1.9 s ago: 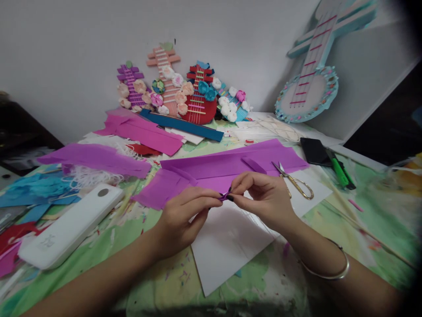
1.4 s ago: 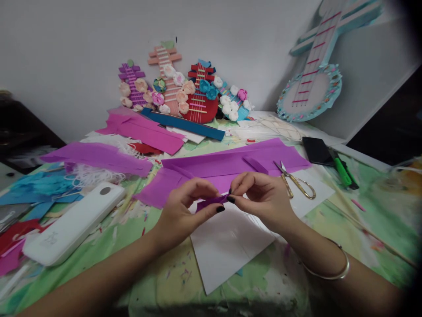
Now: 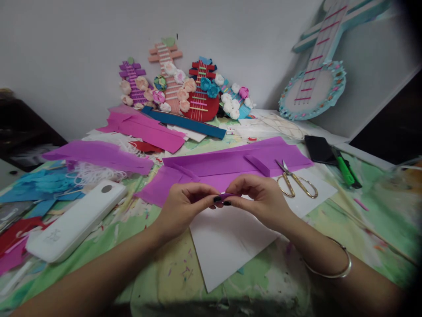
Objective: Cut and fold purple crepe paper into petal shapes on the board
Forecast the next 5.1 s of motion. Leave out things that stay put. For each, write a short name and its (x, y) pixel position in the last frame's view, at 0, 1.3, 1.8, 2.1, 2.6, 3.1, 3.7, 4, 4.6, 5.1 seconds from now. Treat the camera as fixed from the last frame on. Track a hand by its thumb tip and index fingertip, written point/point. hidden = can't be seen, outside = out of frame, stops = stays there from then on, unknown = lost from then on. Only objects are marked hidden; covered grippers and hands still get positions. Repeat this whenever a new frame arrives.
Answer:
folded purple crepe paper petal: (222, 198) (218, 190) (219, 199) (218, 194) (218, 194) (218, 199) (222, 197) (218, 195) (220, 195) (219, 184)
left hand: (221, 197)/(223, 197) (209, 189)/(199, 188) (221, 201)/(212, 198) (216, 196)/(209, 196) (214, 196)/(199, 195) (222, 217)/(216, 181) (215, 196)/(220, 195) (217, 199)/(220, 193) (212, 196)/(216, 191) (199, 182)/(199, 178)
right hand: (224, 201)/(228, 196) (232, 194)/(235, 191) (226, 198)/(224, 197) (231, 192)/(229, 193) (230, 194)/(229, 193) (227, 197)/(225, 197) (225, 200)/(222, 192) (227, 197)/(223, 195) (231, 196)/(227, 194) (238, 184)/(238, 184)

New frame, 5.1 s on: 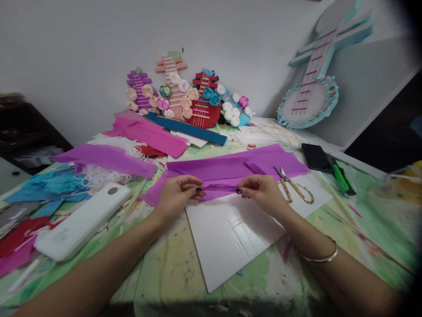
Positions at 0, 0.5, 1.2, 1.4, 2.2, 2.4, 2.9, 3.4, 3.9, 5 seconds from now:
folded purple crepe paper petal: (220, 188) (253, 173) (247, 171) stops
small purple crepe paper piece: hidden hidden (159, 170) (173, 149) (219, 205) (222, 208) (223, 209) (221, 211) stops
stack of purple crepe paper squares: (162, 189) (174, 191) (176, 186) stops
left hand: (202, 186)/(202, 182) (171, 179)/(161, 167) (160, 165)/(158, 158) (171, 165)/(168, 157) (209, 205)/(214, 209) (214, 212)/(220, 216) (216, 209)/(221, 213) (216, 206)/(219, 204) (215, 207)/(218, 205) (214, 218)/(224, 224)
right hand: (238, 188)/(238, 189) (265, 170)/(261, 164) (249, 176)/(244, 172) (240, 185)/(239, 165) (236, 207)/(229, 211) (237, 205)/(230, 208) (234, 203)/(227, 212) (227, 205)/(223, 205) (226, 206)/(222, 206) (226, 206)/(217, 211)

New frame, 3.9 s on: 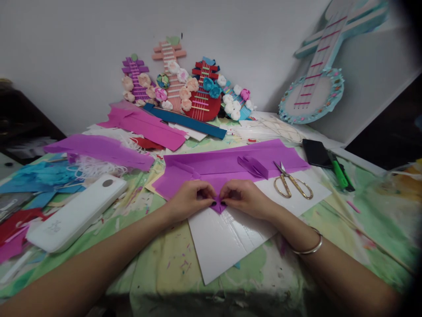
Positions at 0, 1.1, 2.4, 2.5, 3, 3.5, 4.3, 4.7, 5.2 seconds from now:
left hand: (213, 201)/(216, 199) (212, 212)/(222, 218) (216, 231)/(224, 220) (216, 232)/(224, 220) (216, 230)/(225, 219) (211, 198)/(216, 196) (211, 200)/(216, 197) (212, 200)/(217, 202) (212, 202)/(216, 204)
right hand: (224, 200)/(221, 200) (225, 200)/(215, 205) (224, 204)/(218, 201) (225, 204)/(219, 199) (233, 197)/(225, 198) (229, 207)/(218, 212) (232, 213)/(220, 222) (232, 213)/(221, 222) (232, 210)/(217, 214)

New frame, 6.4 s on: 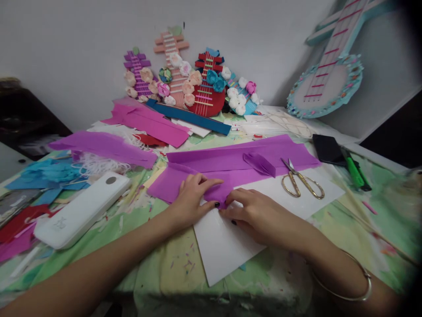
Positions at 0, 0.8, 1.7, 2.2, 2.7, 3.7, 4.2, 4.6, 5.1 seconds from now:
small purple crepe paper piece: (221, 195) (233, 192) (229, 180) (225, 184) stops
left hand: (215, 200)/(223, 182) (220, 214)/(222, 198) (222, 205)/(226, 192) (213, 204)/(220, 207) (218, 203)/(223, 209) (219, 204)/(222, 208) (218, 205)/(222, 206) stops
right hand: (234, 217)/(223, 219) (245, 188)/(242, 193) (237, 185)/(232, 187) (238, 202)/(234, 210) (239, 200)/(226, 203) (233, 202)/(225, 207) (234, 204)/(228, 204) (232, 204)/(225, 204) (237, 210)/(232, 215)

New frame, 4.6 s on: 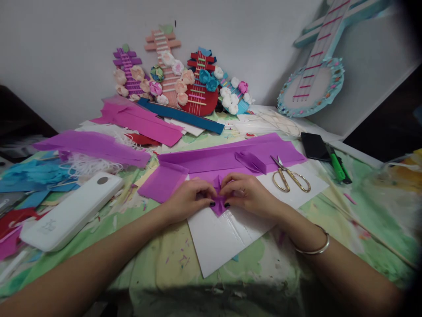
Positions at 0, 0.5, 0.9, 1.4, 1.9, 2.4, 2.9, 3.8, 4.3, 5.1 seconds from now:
left hand: (211, 200)/(216, 200) (209, 200)/(216, 201) (212, 200)/(216, 201) (212, 200)/(216, 204) (212, 200)/(216, 205) (210, 208)/(221, 215) (207, 211)/(219, 219) (216, 230)/(225, 221) (216, 230)/(225, 221) (215, 228)/(226, 215)
right hand: (225, 200)/(219, 199) (229, 205)/(225, 210) (226, 203)/(222, 203) (226, 202)/(222, 203) (225, 201)/(216, 205) (226, 201)/(216, 207) (225, 201)/(217, 206) (228, 201)/(219, 200) (229, 202)/(220, 202) (229, 204)/(221, 198)

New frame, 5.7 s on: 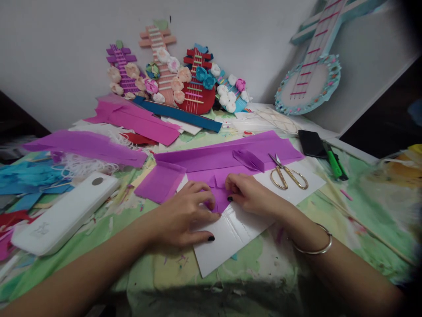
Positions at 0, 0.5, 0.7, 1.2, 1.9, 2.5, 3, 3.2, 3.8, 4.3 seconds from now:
left hand: (213, 238)/(221, 224) (208, 222)/(219, 218) (205, 223)/(217, 218) (209, 212)/(218, 213) (206, 200)/(217, 208) (206, 201)/(217, 209) (206, 201)/(217, 210) (208, 202)/(215, 213) (204, 202)/(214, 211) (204, 202)/(213, 211)
right hand: (234, 195)/(231, 194) (233, 197)/(228, 200) (230, 205)/(219, 210) (229, 207)/(217, 214) (230, 209)/(218, 217) (233, 212)/(221, 220) (232, 211)/(220, 220) (231, 210)/(220, 218) (232, 214)/(217, 216) (231, 214)/(221, 220)

